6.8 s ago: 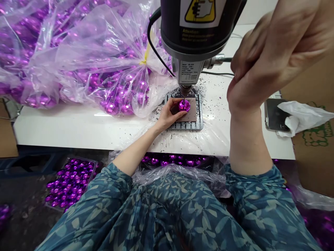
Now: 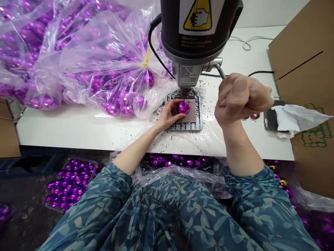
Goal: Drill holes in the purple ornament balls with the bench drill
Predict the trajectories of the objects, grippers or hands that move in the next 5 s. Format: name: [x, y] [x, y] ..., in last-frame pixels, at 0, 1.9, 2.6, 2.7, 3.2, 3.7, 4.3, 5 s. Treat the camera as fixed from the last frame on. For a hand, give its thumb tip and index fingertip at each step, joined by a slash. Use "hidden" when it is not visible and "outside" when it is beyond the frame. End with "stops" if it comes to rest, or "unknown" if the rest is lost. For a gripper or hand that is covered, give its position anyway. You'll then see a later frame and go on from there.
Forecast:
drill press feed lever: [221, 73] hidden [228, 52] [227, 52] [229, 54] [229, 55] [227, 56] [223, 69]
purple ornament ball: hidden hidden [159, 89] [161, 97] [172, 102] [178, 104] [183, 108] [184, 107]
left hand: [187, 116]/[182, 102] [152, 84]/[158, 83] [152, 82]/[157, 82] [161, 92]/[160, 92] [172, 100]/[169, 97] [178, 105]/[176, 99] [184, 113]/[182, 102] [186, 112]/[182, 102]

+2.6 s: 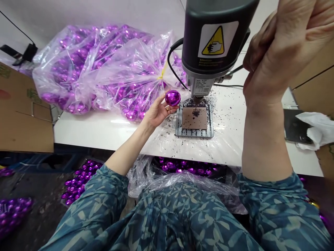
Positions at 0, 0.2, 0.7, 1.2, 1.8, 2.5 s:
drill press feed lever: [237, 69] [237, 70] [238, 71] [238, 71] [237, 72] [233, 82]
purple ornament ball: [173, 98] [174, 105] [184, 110] [189, 112] [194, 116] [194, 115]
left hand: [168, 92]/[171, 92] [175, 101]/[174, 101] [184, 108]/[181, 105] [189, 112]/[187, 107] [195, 121]/[192, 111] [196, 120]/[193, 110]
right hand: outside/[275, 30] outside/[274, 34] outside/[273, 40] outside/[281, 30] outside/[277, 31] [271, 62]/[239, 76]

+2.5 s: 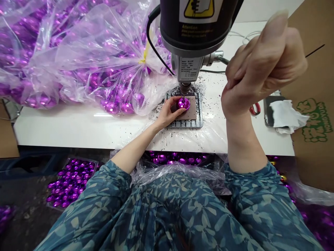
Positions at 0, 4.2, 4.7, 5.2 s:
drill press feed lever: [225, 61] hidden hidden [230, 49]
purple ornament ball: hidden [175, 102] [181, 103] [184, 104]
left hand: [186, 110]/[182, 99] [177, 105]/[173, 95] [183, 110]/[180, 96] [187, 113]/[183, 98]

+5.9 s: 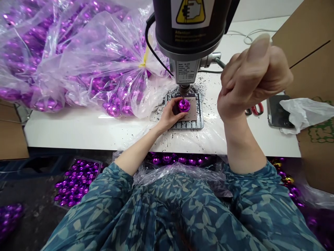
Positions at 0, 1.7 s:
drill press feed lever: [221, 64] [223, 49]
purple ornament ball: [184, 105] [189, 161]
left hand: [187, 114]/[182, 99] [190, 169]/[197, 172]
right hand: [255, 46]/[244, 80] outside

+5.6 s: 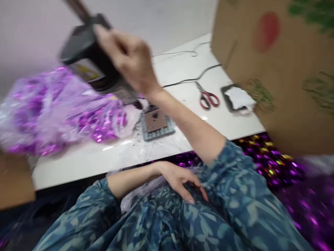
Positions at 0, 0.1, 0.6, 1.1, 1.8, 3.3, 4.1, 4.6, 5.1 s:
drill press feed lever: hidden hidden [114, 75] [117, 73] [117, 76] [119, 79] [127, 85] [142, 85] [121, 83]
purple ornament ball: hidden hidden hidden hidden [124, 112] [150, 116] stops
left hand: [202, 194]/[203, 189] [161, 181]/[168, 174] [129, 109]/[130, 104] [124, 99]/[125, 91] [116, 106]/[124, 107] [154, 121]/[149, 112] stops

